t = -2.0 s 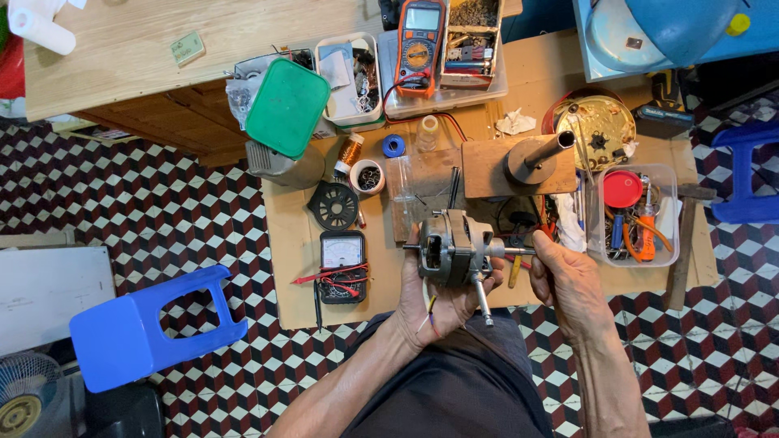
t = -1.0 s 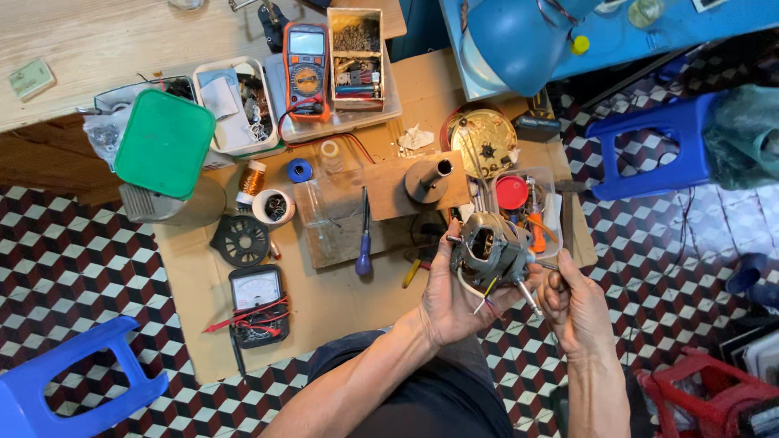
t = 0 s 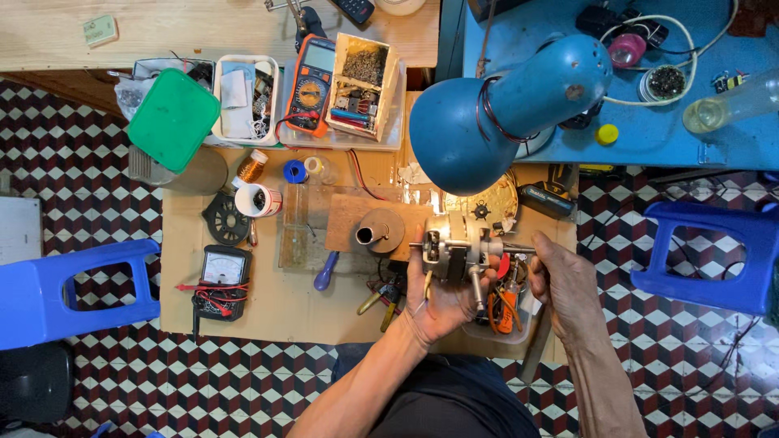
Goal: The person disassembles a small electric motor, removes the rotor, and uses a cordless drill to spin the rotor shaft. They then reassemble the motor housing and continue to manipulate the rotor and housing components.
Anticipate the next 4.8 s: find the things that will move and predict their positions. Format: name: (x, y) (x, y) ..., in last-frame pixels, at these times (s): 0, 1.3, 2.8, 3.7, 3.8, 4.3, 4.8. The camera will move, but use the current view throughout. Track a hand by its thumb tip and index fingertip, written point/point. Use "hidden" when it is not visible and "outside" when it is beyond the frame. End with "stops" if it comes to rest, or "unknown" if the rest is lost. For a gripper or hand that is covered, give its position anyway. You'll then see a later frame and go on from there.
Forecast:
small metal electric motor: (455, 248) (511, 297) (486, 249) (499, 243) (501, 242) (503, 248) (505, 256)
left hand: (416, 229)/(490, 246) (528, 345)/(510, 258) (516, 273)/(463, 216) (524, 271)/(480, 212) (526, 271)/(482, 211) (530, 278)/(484, 216) (533, 284)/(485, 223)
right hand: (541, 238)/(534, 266) (585, 309)/(538, 294) (530, 238)/(511, 226) (545, 237)/(523, 227) (550, 238)/(532, 228) (545, 249)/(548, 242) (551, 258)/(552, 247)

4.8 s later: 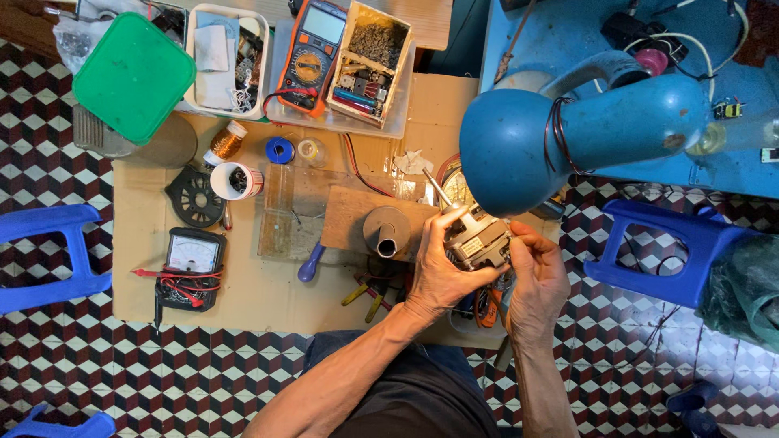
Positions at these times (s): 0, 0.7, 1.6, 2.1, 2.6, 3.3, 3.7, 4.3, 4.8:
small metal electric motor: (477, 241) (449, 295) (441, 285) (474, 248) (459, 232) (460, 232) (461, 232) (464, 234) (481, 236)
yellow and black cordless drill: (550, 207) (531, 210) (617, 270) (633, 358) (583, 372) (575, 357) (574, 356) (576, 359) (617, 397)
left hand: (501, 270)/(461, 207) (449, 299)/(449, 264) (442, 281)/(444, 264) (488, 247)/(481, 229) (473, 234)/(454, 206) (475, 233)/(462, 208) (475, 233)/(456, 208) (478, 232)/(462, 209) (503, 261)/(468, 210)
right hand: (520, 245)/(522, 235) (551, 165)/(553, 163) (586, 261)/(589, 262) (606, 340)/(620, 322) (536, 363)/(546, 347) (531, 358)/(543, 341) (531, 359)/(541, 343) (531, 359)/(544, 341) (564, 381)/(572, 363)

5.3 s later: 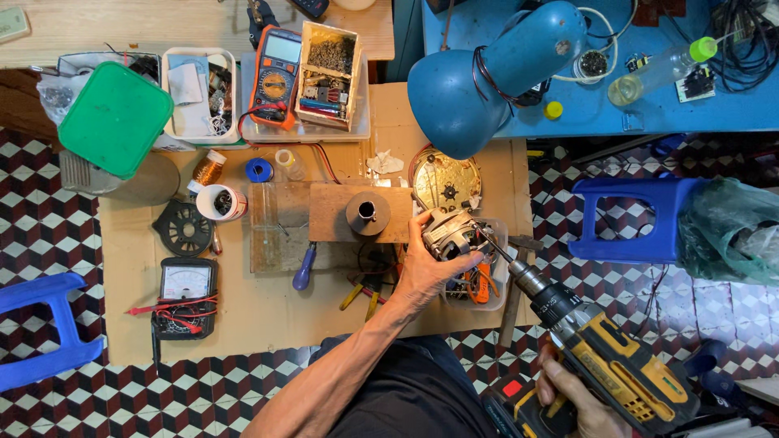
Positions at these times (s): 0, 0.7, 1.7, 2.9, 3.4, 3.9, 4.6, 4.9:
small metal electric motor: (452, 236) (444, 233) (446, 235) (442, 234) (456, 225) (454, 222) (454, 264) (448, 260)
yellow and black cordless drill: (599, 361) (586, 358) (582, 362) (567, 362) (615, 390) (584, 374) (643, 359) (635, 361)
left hand: (476, 259)/(437, 214) (470, 258)/(432, 212) (471, 260)/(435, 211) (467, 257)/(432, 209) (453, 212)/(460, 209) (447, 202)/(461, 208) (465, 276)/(443, 236) (460, 270)/(430, 242)
right hand: (551, 362)/(563, 331) (540, 357)/(552, 330) (537, 360)/(542, 334) (536, 361)/(539, 343) (540, 366)/(544, 346) (545, 369)/(551, 346) (589, 366)/(596, 343) (580, 369)/(588, 342)

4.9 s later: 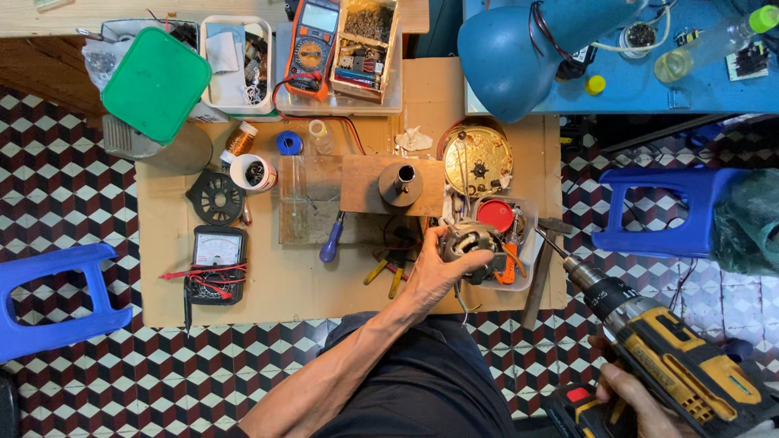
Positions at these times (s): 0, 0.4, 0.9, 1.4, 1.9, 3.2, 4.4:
small metal electric motor: (471, 248) (448, 245) (425, 230) (378, 247) (342, 279) (347, 264) (361, 256)
yellow and black cordless drill: (663, 359) (613, 365) (609, 322) (510, 240) (558, 249) (529, 261) (526, 260)
left hand: (483, 258)/(452, 229) (459, 245)/(436, 229) (411, 220)/(433, 231) (364, 241)/(377, 244) (332, 274)/(340, 275) (348, 275)/(330, 246) (326, 241)/(380, 250)
right hand: (604, 364)/(613, 337) (575, 358)/(581, 330) (568, 320)/(575, 304) (500, 256)/(537, 216) (545, 260)/(570, 239) (521, 252)/(528, 250) (429, 271)/(426, 303)

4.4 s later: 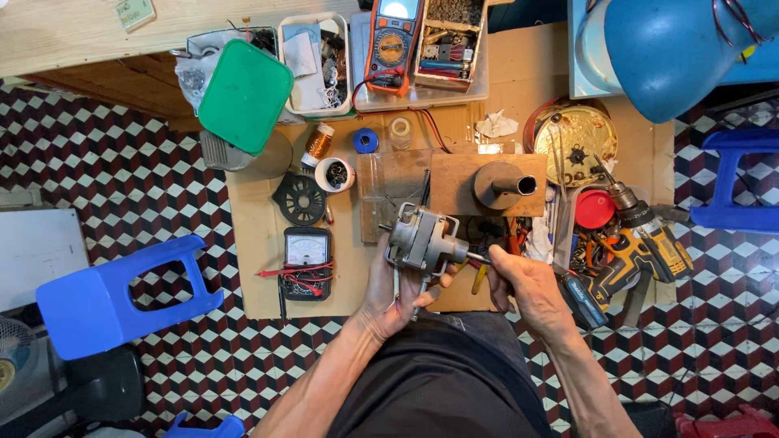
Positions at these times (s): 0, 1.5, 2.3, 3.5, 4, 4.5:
small metal electric motor: (424, 240) (417, 243) (358, 253) (402, 194) stops
left hand: (387, 225)/(444, 233) (383, 238)/(434, 240) (333, 260)/(368, 251) (390, 202)/(394, 196) (401, 195)/(402, 189) (402, 197)/(400, 188)
right hand: (498, 253)/(495, 287) (492, 249)/(486, 277) (398, 190)/(399, 174) (421, 233)/(427, 222) (419, 222)/(421, 214) (432, 220)/(438, 214)

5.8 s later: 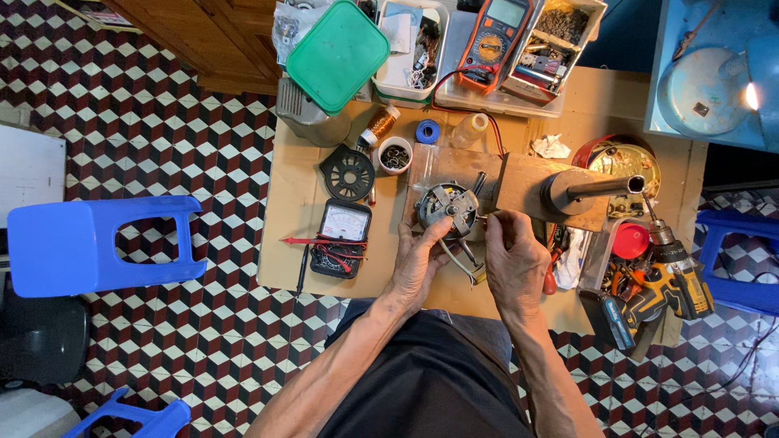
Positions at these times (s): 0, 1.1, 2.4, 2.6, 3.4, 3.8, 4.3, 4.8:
small metal electric motor: (448, 211) (434, 217) (444, 231) (442, 234) (440, 231) (441, 231) (441, 233) (433, 237)
yellow and black cordless drill: (660, 285) (661, 283) (661, 304) (642, 299) (634, 285) (631, 280) (621, 274) (599, 272)
left hand: (444, 224)/(424, 204) (428, 230)/(443, 221) (450, 236)/(443, 222) (448, 240)/(433, 224) (450, 239)/(425, 221) (456, 244)/(425, 215) (456, 248)/(426, 217) (447, 251)/(423, 226)
right hand: (491, 219)/(499, 215) (656, 295)/(672, 295) (623, 327)/(635, 291) (608, 328)/(616, 292) (596, 310)/(600, 294) (603, 310)/(598, 280) (588, 298)/(583, 274) (562, 294)/(561, 272)

